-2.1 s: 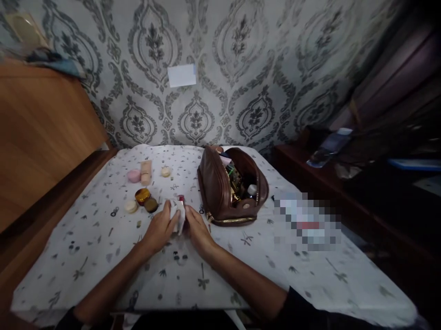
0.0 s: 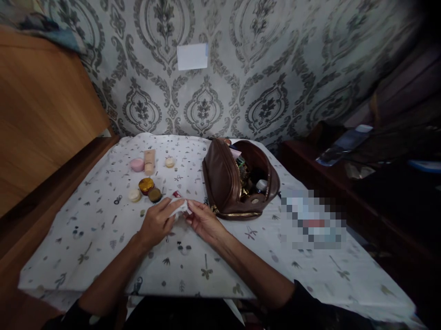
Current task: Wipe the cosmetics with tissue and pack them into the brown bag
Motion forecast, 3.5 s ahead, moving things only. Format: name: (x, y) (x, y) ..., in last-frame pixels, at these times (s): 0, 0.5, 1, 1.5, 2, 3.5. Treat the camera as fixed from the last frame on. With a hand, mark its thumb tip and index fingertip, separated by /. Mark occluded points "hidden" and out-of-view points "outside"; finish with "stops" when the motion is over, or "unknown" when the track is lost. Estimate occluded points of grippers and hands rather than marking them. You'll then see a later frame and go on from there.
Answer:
white tissue: (181, 209) (183, 211) (186, 210) (185, 212) (184, 208) (172, 216)
small dark red lipstick tube: (178, 197) (184, 199) (184, 198) (186, 197) (184, 197) (186, 208)
right hand: (188, 201)/(183, 202) (189, 202)/(185, 202) (190, 200)/(184, 203) (191, 200)/(185, 201) (190, 202)/(185, 200) (188, 221)/(185, 209)

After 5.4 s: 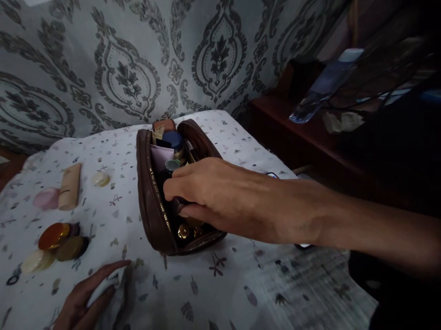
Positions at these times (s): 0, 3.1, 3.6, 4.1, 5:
white tissue: (110, 295) hidden hidden (125, 284) outside
right hand: (173, 207)/(186, 218) (191, 132)/(186, 133) (187, 141)/(188, 144) (181, 138)/(185, 146) (85, 309)/(82, 318)

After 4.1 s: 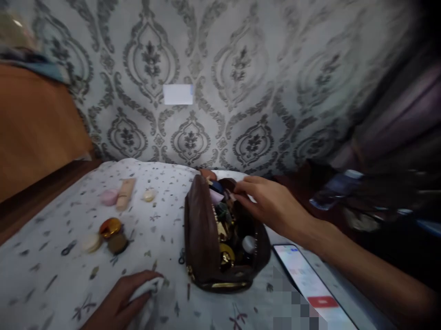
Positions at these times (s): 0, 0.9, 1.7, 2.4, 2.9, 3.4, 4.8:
white tissue: (146, 299) (72, 235) (82, 249) (102, 197) (100, 201) (97, 207) (145, 270)
round pink jar: (110, 197) (110, 197) (110, 197) hidden hidden (103, 211) hidden
left hand: (144, 296)/(153, 278) (77, 235)/(89, 220) (90, 242)/(86, 256) (106, 201)/(105, 194) unknown
right hand: (237, 192)/(235, 197) (128, 298)/(122, 307) (129, 286)/(125, 293) (132, 286)/(124, 290) (132, 288)/(124, 283) (133, 280)/(133, 259) (133, 297)/(157, 235)

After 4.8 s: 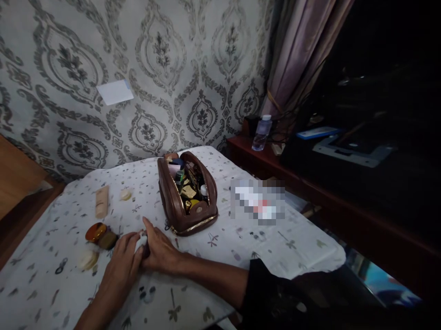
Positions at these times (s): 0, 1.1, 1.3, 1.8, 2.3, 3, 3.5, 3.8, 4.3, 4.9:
white tissue: (141, 243) (131, 256) (133, 256) (112, 259) (134, 247) (129, 249) (130, 251) (130, 247) stops
left hand: (140, 247)/(143, 236) (128, 267)/(134, 244) (130, 265)/(138, 247) (113, 250)/(116, 237) (134, 259)/(137, 238) (127, 233)/(131, 246) (140, 249)/(140, 243) (137, 246)/(139, 240) unknown
right hand: (138, 264)/(143, 216) (139, 259)/(137, 227) (138, 260)/(135, 233) (128, 270)/(131, 239) (136, 263)/(134, 239) (140, 262)/(134, 236) (147, 265)/(142, 234) (178, 206)/(172, 202) (195, 210)/(188, 203) (189, 210)/(182, 194)

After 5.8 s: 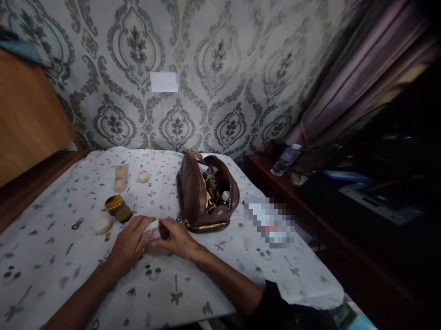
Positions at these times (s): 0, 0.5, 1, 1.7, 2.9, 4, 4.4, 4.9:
white tissue: (152, 226) (159, 230) (150, 230) (144, 231) (149, 230) (143, 235) stops
round pink jar: (158, 234) (166, 233) (159, 237) (154, 240) (153, 240) (156, 229) (160, 225) (161, 225)
left hand: (151, 229)/(156, 221) (158, 235)/(164, 220) (157, 230)/(154, 226) (149, 232)/(150, 225) (148, 223)/(154, 222) (145, 224)/(157, 214) (150, 223)/(155, 236) (149, 222)/(158, 217)
right hand: (150, 247)/(154, 227) (153, 246)/(159, 232) (150, 255)/(155, 228) (149, 262)/(152, 229) (153, 253)/(153, 217) (149, 246)/(158, 221) (157, 234)/(162, 212) (156, 237)/(162, 217)

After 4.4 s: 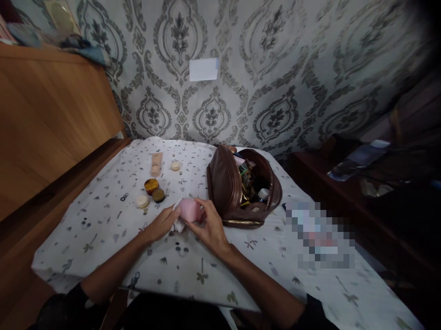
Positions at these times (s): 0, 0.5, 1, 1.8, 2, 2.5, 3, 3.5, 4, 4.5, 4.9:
white tissue: (178, 218) (176, 216) (178, 216) (184, 217) (189, 216) (179, 214) (181, 219) (172, 222) hidden hidden hidden
round pink jar: (190, 211) (191, 211) (189, 213) (192, 218) (195, 216) (191, 213) (189, 218) (187, 222) (282, 184) (280, 156) (258, 160)
left hand: (182, 207)/(185, 220) (181, 206)/(188, 204) (191, 232)/(187, 196) (190, 224)/(190, 199) (187, 221)/(197, 209) (187, 216)/(184, 210) (186, 220)/(186, 221) (182, 206)/(184, 212) (204, 199)/(200, 195) (256, 169)/(247, 168) (247, 166)/(239, 166)
right hand: (187, 219)/(193, 199) (186, 220)/(193, 204) (184, 221)/(190, 204) (188, 224)/(184, 204) (188, 222)/(187, 203) (186, 219)/(190, 205) (181, 229)/(184, 206) (181, 238)/(187, 210) (275, 193)/(287, 171) (274, 162)/(285, 147) (254, 168)/(257, 156)

